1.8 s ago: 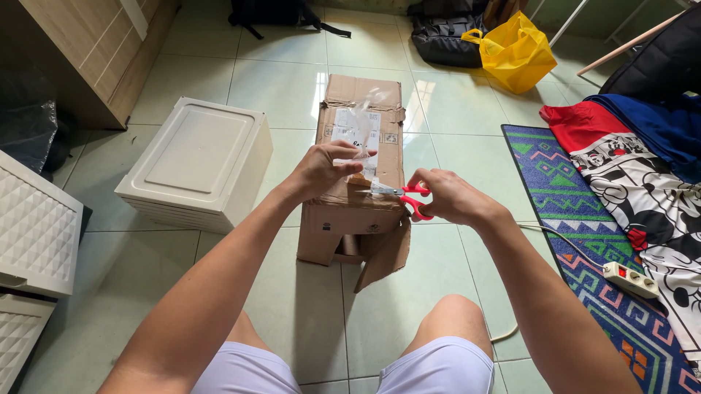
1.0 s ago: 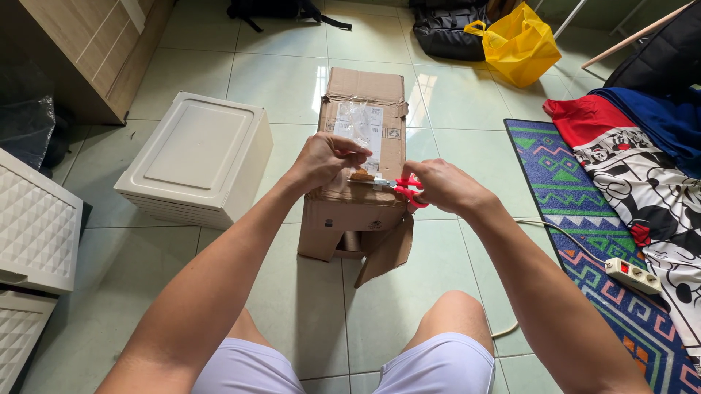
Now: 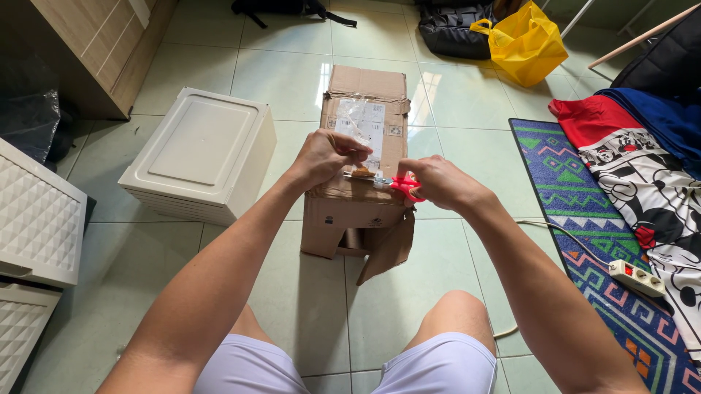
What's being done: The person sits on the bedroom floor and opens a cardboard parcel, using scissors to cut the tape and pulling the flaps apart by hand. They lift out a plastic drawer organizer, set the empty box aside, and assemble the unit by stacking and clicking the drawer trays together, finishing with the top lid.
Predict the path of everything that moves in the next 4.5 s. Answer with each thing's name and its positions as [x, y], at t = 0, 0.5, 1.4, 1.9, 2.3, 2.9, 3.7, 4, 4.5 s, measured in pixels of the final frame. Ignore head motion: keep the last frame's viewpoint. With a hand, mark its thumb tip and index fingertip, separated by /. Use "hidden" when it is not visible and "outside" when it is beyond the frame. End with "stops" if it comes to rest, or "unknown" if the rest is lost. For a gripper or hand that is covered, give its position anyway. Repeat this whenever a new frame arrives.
red-handled scissors: [394, 183] [406, 173] [465, 259] [462, 271] stops
strip of clear packing tape: [357, 138] [356, 135] [398, 210] [370, 194] [352, 200] hidden hidden hidden hidden
left hand: [363, 155]/[370, 149] [356, 142]/[362, 137] [386, 207]/[399, 194] [370, 198]/[374, 155] [348, 218]/[352, 173] [399, 261]/[373, 177] [314, 194]/[321, 172] [144, 247]/[144, 243] [77, 306]/[81, 290]
right hand: [412, 187]/[402, 178] [421, 176]/[408, 171] [472, 260]/[469, 255] [381, 178]/[387, 150] [352, 176]/[344, 156] [412, 138]/[359, 125] [375, 141]/[366, 120] [240, 209]/[247, 170] [123, 268]/[115, 247]

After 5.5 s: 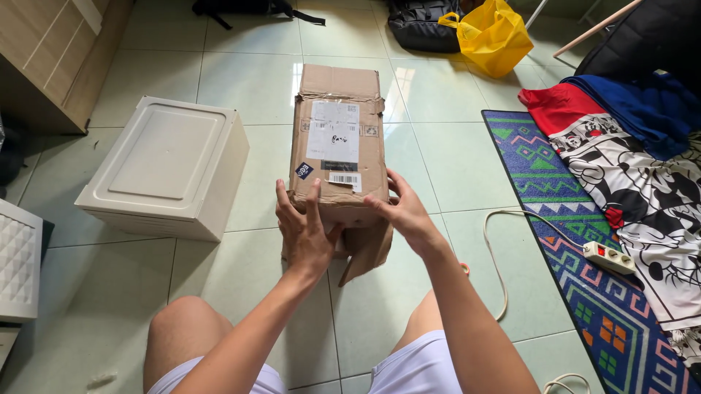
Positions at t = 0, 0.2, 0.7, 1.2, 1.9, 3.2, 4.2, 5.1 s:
brown cardboard box: [340, 166] [342, 155] [364, 197] [359, 206] [352, 205] [371, 197] [360, 197] [358, 195]
left hand: [341, 227]/[317, 179] [344, 219]/[316, 175] [314, 240]/[279, 220] [283, 233]/[280, 220] [314, 236]/[307, 217] [349, 221]/[337, 206] [324, 231]/[301, 207] [283, 228]/[294, 229]
right hand: [365, 199]/[380, 168] [360, 195]/[381, 156] [310, 228]/[299, 195] [336, 226]/[338, 206] [413, 217]/[431, 210] [381, 228]/[420, 217] [394, 222]/[411, 190] [317, 258]/[329, 215]

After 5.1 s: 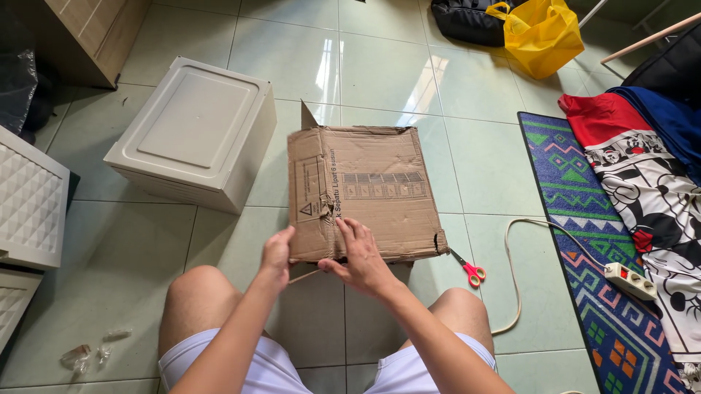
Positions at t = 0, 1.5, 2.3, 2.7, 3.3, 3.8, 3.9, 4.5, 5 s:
brown cardboard box: [372, 195] [365, 175] [358, 170] [362, 172] [396, 185] [396, 186] [392, 180] [392, 170] [401, 176]
left hand: [289, 224]/[300, 225] [312, 243]/[306, 237] [296, 187]/[291, 180] [292, 173]/[291, 155] [321, 141]/[318, 106] [415, 249]/[416, 215] [409, 226]/[417, 213] [396, 203]/[413, 196] [408, 216]/[427, 201]
right hand: [321, 263]/[339, 219] [319, 220]/[333, 196] [445, 200]/[434, 209] [414, 239]/[410, 228] [391, 263]/[384, 257] [376, 256]/[374, 244] [387, 245]/[388, 227] [407, 220]/[434, 199] [443, 222]/[465, 218]

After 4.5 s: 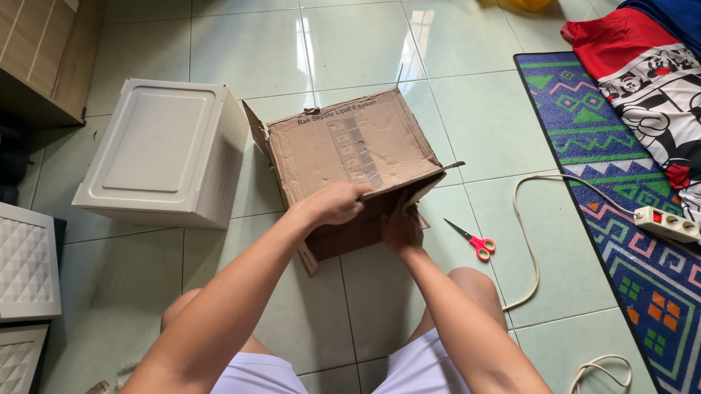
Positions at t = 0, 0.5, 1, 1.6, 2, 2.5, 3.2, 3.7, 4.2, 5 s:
red-handled scissors: [474, 242] [474, 242] [474, 242] [474, 242] [474, 242] [491, 225] [498, 225] stops
brown cardboard box: [350, 164] [363, 167] [377, 161] [372, 165] [368, 162] [367, 149] [364, 146] [370, 151] [397, 137] [403, 129]
left hand: [355, 204]/[375, 191] [370, 216]/[390, 194] [385, 226]/[403, 197] [388, 228]/[393, 205] [363, 215]/[357, 190] [358, 208]/[355, 179] [356, 206]/[354, 176] [346, 202]/[350, 170] [386, 199]/[376, 175] [372, 192]/[363, 161]
right hand: [382, 214]/[408, 186] [424, 209]/[450, 198] [468, 203]/[464, 196] [426, 199]/[437, 176] [419, 208]/[427, 184] [459, 205]/[463, 187] [460, 191]/[475, 171] [446, 177]/[460, 172] [404, 216]/[402, 219] [460, 188]/[458, 188]

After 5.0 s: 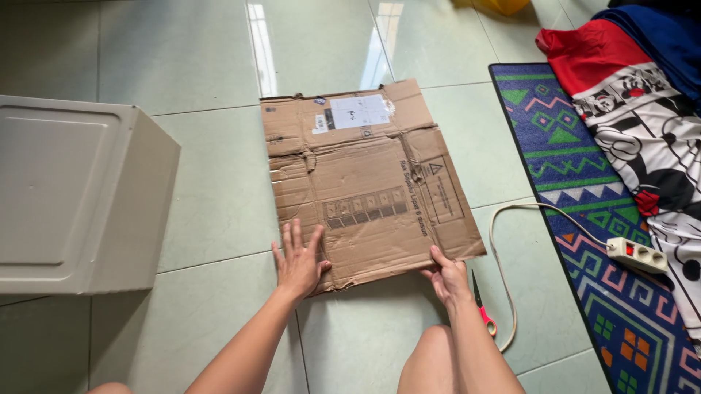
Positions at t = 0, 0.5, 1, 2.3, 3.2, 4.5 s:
brown cardboard box: [367, 186] [327, 230] [209, 275] outside [38, 29] [38, 29]
white plastic folding organizer: [71, 195] [71, 195] [71, 195] [71, 195] [71, 195] [221, 189]
left hand: [330, 264]/[318, 225] [256, 307]/[254, 280] outside/[133, 362] outside [32, 118]/[22, 122] [160, 212]/[148, 209]
right hand: [435, 248]/[432, 245] [427, 276]/[427, 261] [380, 294]/[378, 271] [141, 49]/[146, 47] [182, 68]/[194, 59] [247, 188]/[262, 192]

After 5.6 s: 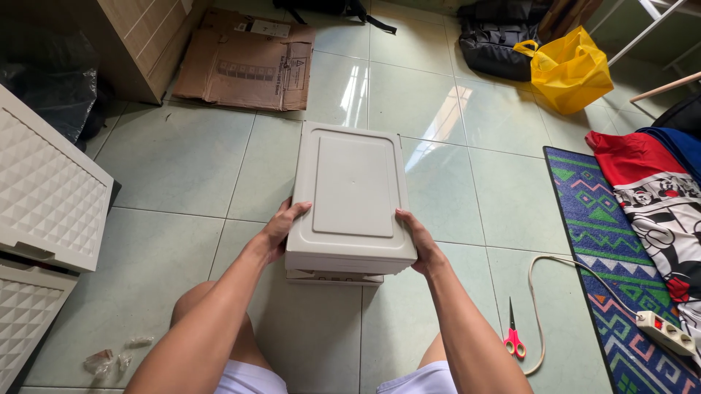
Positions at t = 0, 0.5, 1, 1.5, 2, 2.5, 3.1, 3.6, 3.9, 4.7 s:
white plastic folding organizer: [352, 202] [361, 185] [367, 171] [374, 159] [374, 160] [367, 157] [356, 148] [374, 122] [378, 113] [380, 127]
left hand: [310, 203]/[302, 196] [314, 172]/[311, 171] [316, 149]/[324, 155] [317, 111]/[328, 126] [318, 127]/[321, 133] [314, 124]/[326, 137] [298, 61]/[308, 80] outside/[308, 12] outside/[311, 6] [316, 69]/[318, 78]
right hand: [400, 209]/[387, 219] [419, 181]/[406, 190] [437, 161]/[419, 170] [460, 129]/[440, 139] [447, 146]/[432, 152] [439, 139]/[426, 149] [457, 88]/[440, 96] outside/[474, 18] outside/[484, 10] [476, 97]/[451, 109]

